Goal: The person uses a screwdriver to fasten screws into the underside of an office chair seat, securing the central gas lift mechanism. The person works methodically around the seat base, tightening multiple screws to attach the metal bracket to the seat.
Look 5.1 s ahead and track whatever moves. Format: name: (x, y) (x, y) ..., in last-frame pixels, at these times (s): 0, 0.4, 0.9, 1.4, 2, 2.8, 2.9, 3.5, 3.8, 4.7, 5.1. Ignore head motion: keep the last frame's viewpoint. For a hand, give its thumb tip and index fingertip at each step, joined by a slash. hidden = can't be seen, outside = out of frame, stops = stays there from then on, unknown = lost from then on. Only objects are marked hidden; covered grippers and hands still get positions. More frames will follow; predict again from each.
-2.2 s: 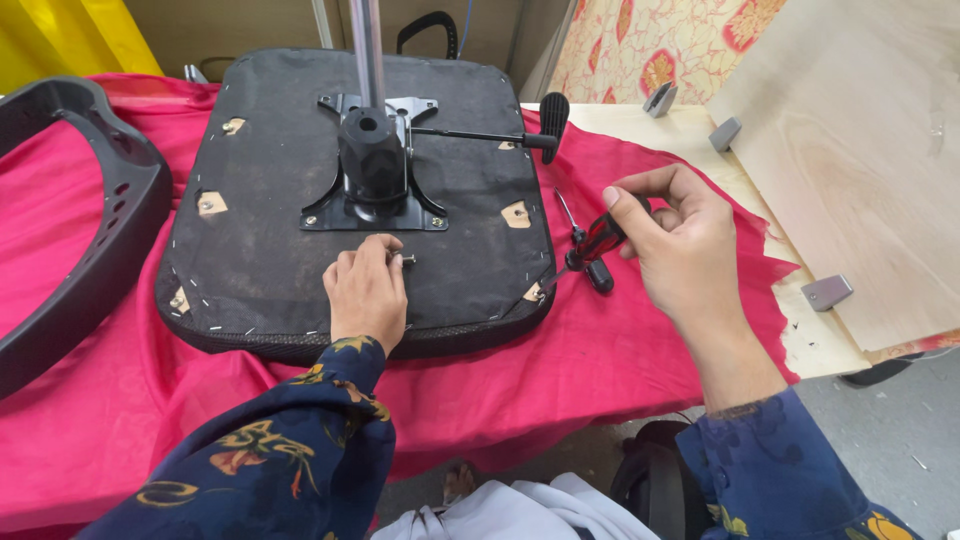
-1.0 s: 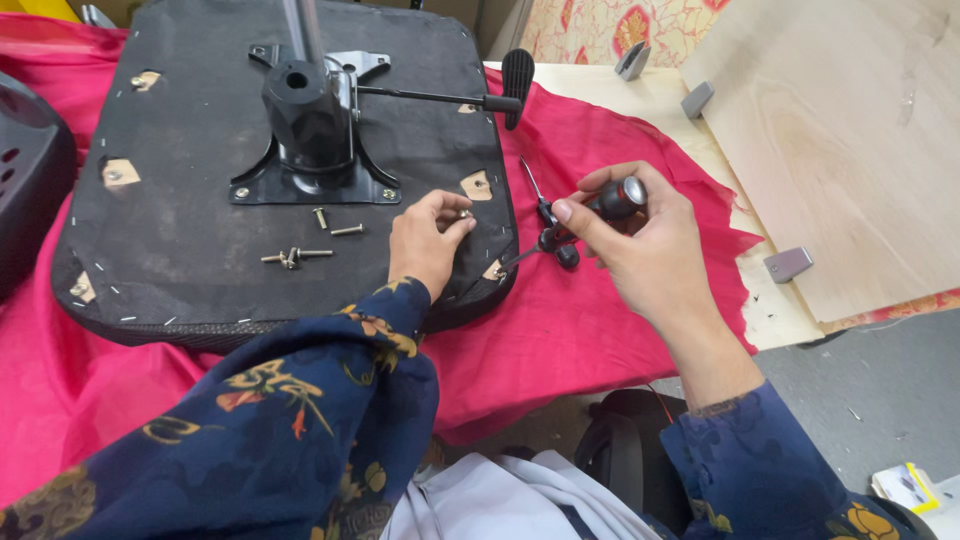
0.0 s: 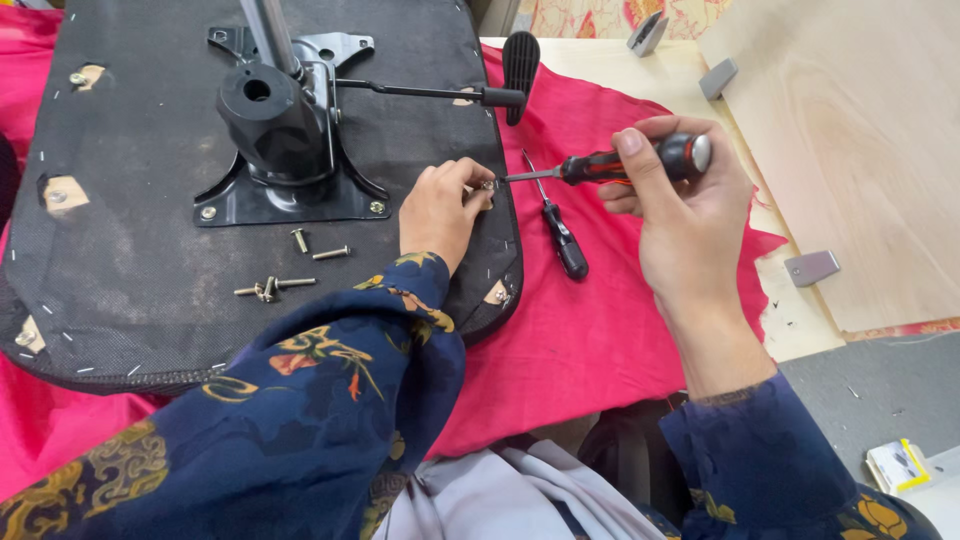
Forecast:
red and black screwdriver: (588, 168) (561, 155) (546, 132) (542, 131) (547, 115) (530, 92) (533, 91) (527, 98) (525, 99) (543, 99) (547, 99)
right hand: (631, 132)/(644, 132) (580, 119)/(600, 120) (601, 60)/(597, 52) (574, 65)/(579, 80) (605, 50)/outside (558, 18)/outside (584, 28)/outside (571, 45)/outside (554, 46)/(547, 0) (571, 21)/outside (561, 36)/(544, 7)

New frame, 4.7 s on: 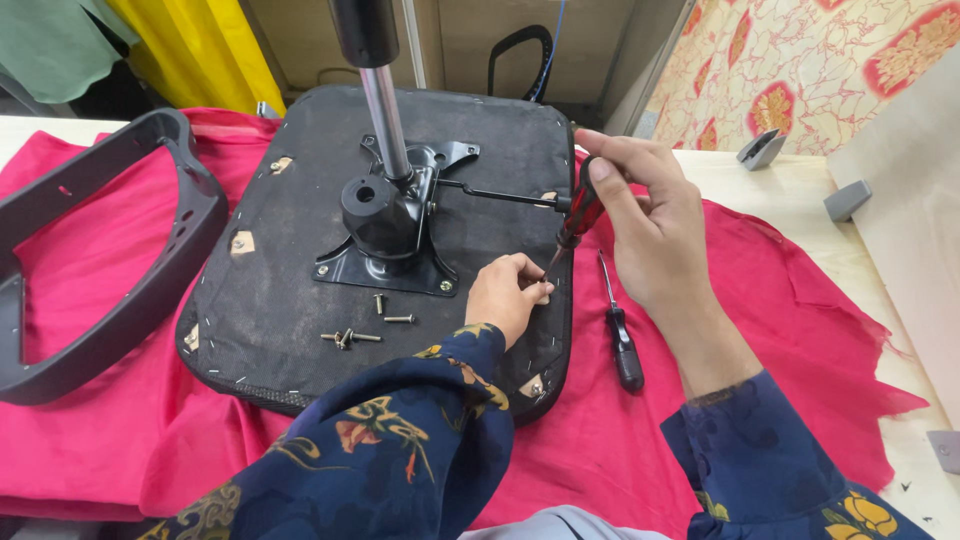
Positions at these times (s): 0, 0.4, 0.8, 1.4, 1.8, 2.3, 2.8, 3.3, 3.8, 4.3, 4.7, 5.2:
red and black screwdriver: (574, 224) (574, 225) (565, 223) (569, 218) (564, 218) (565, 222) (566, 223) (564, 224) (576, 230) (560, 230) (554, 233) (575, 234)
right hand: (602, 167)/(585, 143) (589, 179)/(579, 155) (580, 170)/(570, 149) (598, 172)/(576, 140) (581, 170)/(562, 135) (586, 175)/(570, 144) (577, 172)/(562, 147) (573, 179)/(558, 156) (587, 171)/(572, 154) (558, 188)/(548, 165) (561, 196)/(546, 168) (593, 187)/(579, 160)

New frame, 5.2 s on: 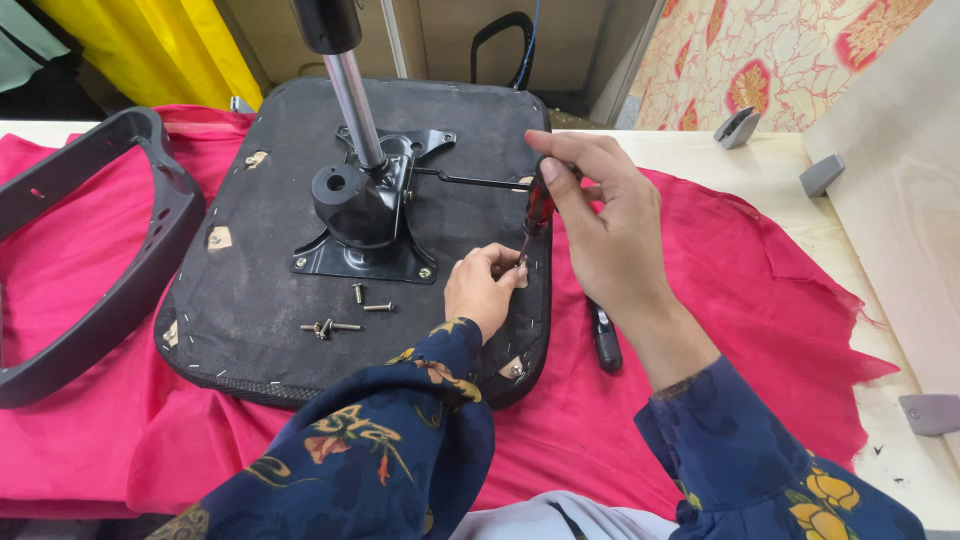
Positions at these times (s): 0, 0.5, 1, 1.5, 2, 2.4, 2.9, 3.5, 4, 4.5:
left hand: (521, 270)/(519, 264) (522, 268)/(513, 262) (522, 264)/(518, 261) (518, 265)/(523, 257) (526, 266)/(524, 263) (519, 266)/(517, 255) (511, 266)/(517, 255) (523, 289)/(484, 242) stops
right hand: (550, 163)/(536, 137) (548, 151)/(525, 127) (549, 154)/(527, 133) (533, 147)/(512, 130) (544, 148)/(522, 134) (551, 139)/(532, 108) (542, 145)/(521, 116) (535, 154)/(528, 140) (531, 159)/(521, 138) (515, 171)/(512, 138)

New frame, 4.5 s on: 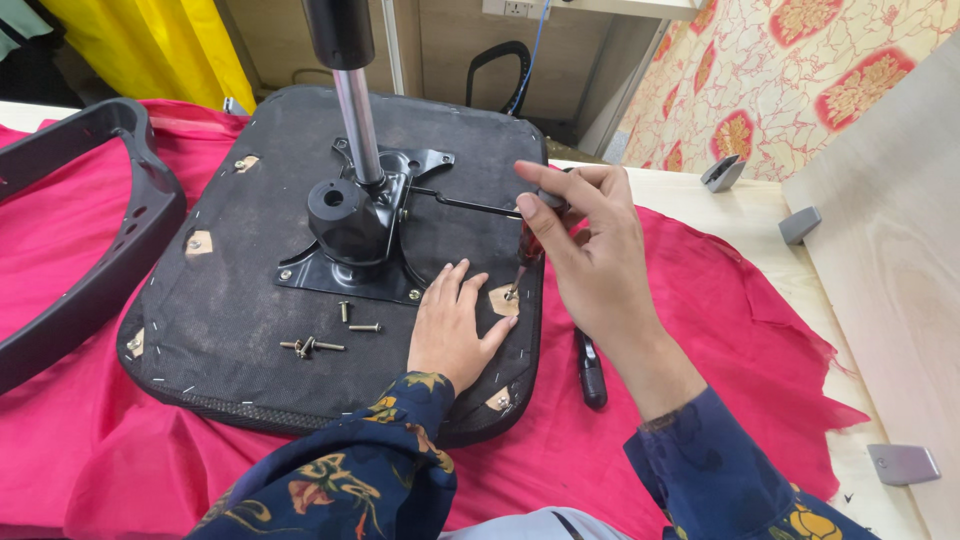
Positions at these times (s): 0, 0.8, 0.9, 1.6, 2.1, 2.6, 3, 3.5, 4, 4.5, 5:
red and black screwdriver: (530, 246) (541, 238) stops
right hand: (525, 205)/(524, 172) (562, 190)/(541, 172) (556, 195)/(544, 173) (567, 190)/(553, 164) (566, 193)/(558, 169) (564, 193)/(557, 161) (576, 185)/(567, 158) (578, 195)/(558, 158) (584, 199)/(557, 157) (586, 191)/(568, 150) (569, 192)/(552, 164)

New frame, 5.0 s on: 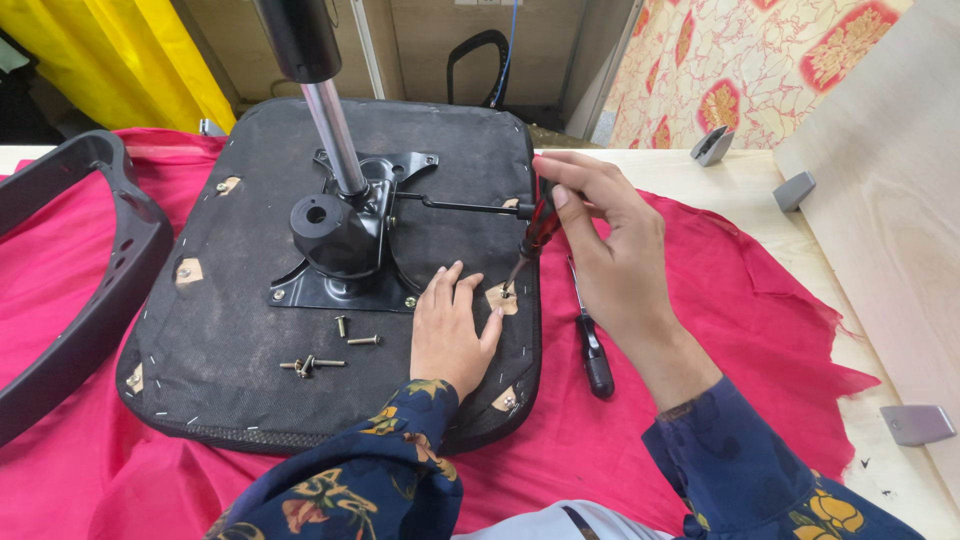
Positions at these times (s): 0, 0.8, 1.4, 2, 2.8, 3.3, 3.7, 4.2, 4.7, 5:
left hand: (498, 311)/(474, 275) (501, 318)/(500, 282) stops
right hand: (559, 189)/(539, 161) (562, 197)/(540, 159) (565, 193)/(551, 153) (567, 193)/(561, 178) (576, 185)/(556, 161) (572, 190)/(548, 177) (556, 197)/(565, 188) (549, 202)/(578, 196) (561, 195)/(559, 183) (571, 188)/(571, 184)

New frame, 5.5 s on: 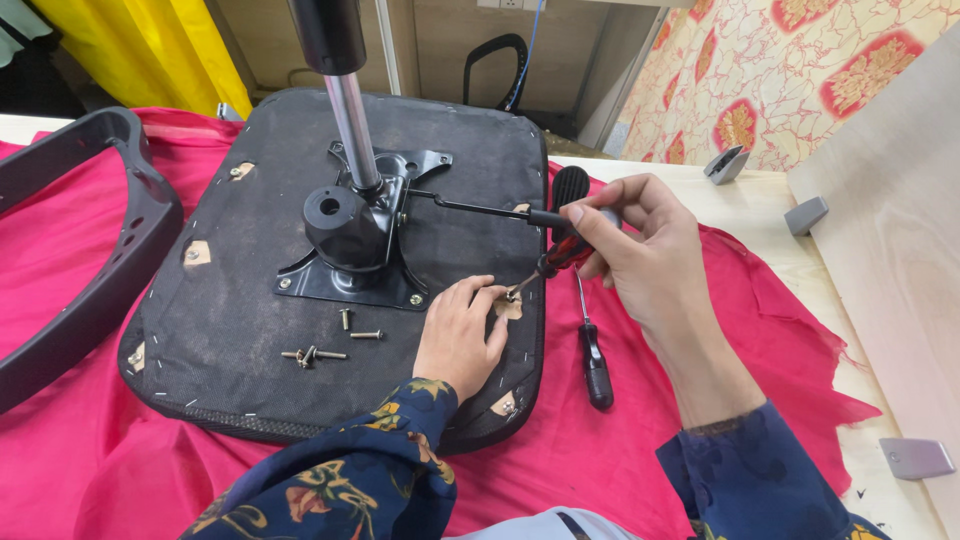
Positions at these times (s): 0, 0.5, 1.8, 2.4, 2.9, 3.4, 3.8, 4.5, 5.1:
right hand: (576, 205)/(592, 201) (573, 210)/(605, 211) (567, 216)/(596, 214) (571, 206)/(586, 195) (597, 203)/(572, 185) (582, 199)/(582, 210) (578, 206)/(594, 205) (600, 199)/(582, 181) (601, 206)/(570, 185)

